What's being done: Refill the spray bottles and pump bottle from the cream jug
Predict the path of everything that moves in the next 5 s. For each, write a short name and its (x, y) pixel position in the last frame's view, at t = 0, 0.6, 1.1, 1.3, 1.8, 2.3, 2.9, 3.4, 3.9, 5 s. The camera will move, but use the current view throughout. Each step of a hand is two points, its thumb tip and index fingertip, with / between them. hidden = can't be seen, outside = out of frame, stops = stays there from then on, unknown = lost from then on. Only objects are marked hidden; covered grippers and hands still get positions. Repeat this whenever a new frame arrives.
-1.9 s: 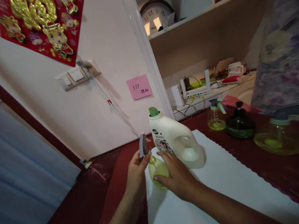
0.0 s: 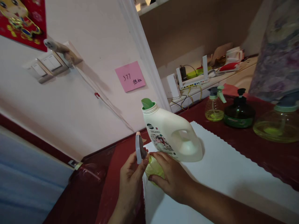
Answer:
ribbed yellow plastic bottle: (155, 169) (155, 170) (155, 170) (155, 170) (155, 176) (154, 179) stops
grey and pink trigger spray head with tube: (140, 148) (140, 148) (142, 149) (143, 150) (143, 152) (144, 156) stops
left hand: (148, 158)/(146, 152) (147, 157)/(145, 150) (148, 160)/(146, 150) (149, 161)/(148, 151) (148, 161)/(150, 159) (150, 164)/(149, 156) (153, 162)/(147, 158) (156, 163)/(149, 157) (148, 164)/(152, 159) (151, 161)/(150, 154)
right hand: (152, 178)/(148, 157) (151, 178)/(147, 158) (152, 178)/(147, 157) (152, 177)/(147, 156) (151, 153)/(133, 149) (143, 160)/(132, 166) (145, 161)/(133, 163) (146, 158)/(136, 161) stops

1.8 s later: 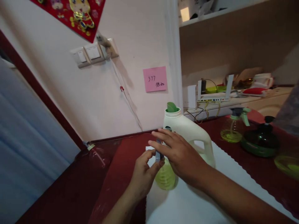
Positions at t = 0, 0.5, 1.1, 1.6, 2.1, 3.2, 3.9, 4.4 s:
grey and pink trigger spray head with tube: (159, 150) (159, 154) (156, 156) (156, 157) (157, 157) (157, 156) (162, 150) (160, 149)
left hand: (162, 159)/(162, 158) (163, 163)/(162, 155) (166, 162)/(160, 157) (169, 164)/(162, 157) (162, 162)/(165, 159) (164, 161)/(162, 154) (154, 156)/(162, 153) (143, 149)/(149, 148)
right hand: (167, 153)/(151, 144) (158, 157)/(146, 160) (158, 159)/(146, 157) (159, 156)/(149, 156) (158, 156)/(150, 156) (159, 155)/(150, 156) (178, 175)/(178, 177) (160, 187)/(160, 158)

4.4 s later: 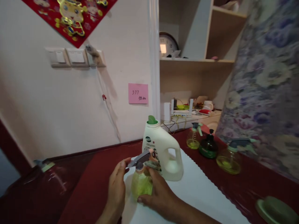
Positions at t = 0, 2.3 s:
ribbed yellow plastic bottle: (142, 185) (200, 151)
grey and pink trigger spray head with tube: (141, 160) (204, 134)
left hand: (125, 161)/(130, 160) (116, 156)/(122, 158)
right hand: (140, 202)/(141, 170) (201, 154)/(207, 148)

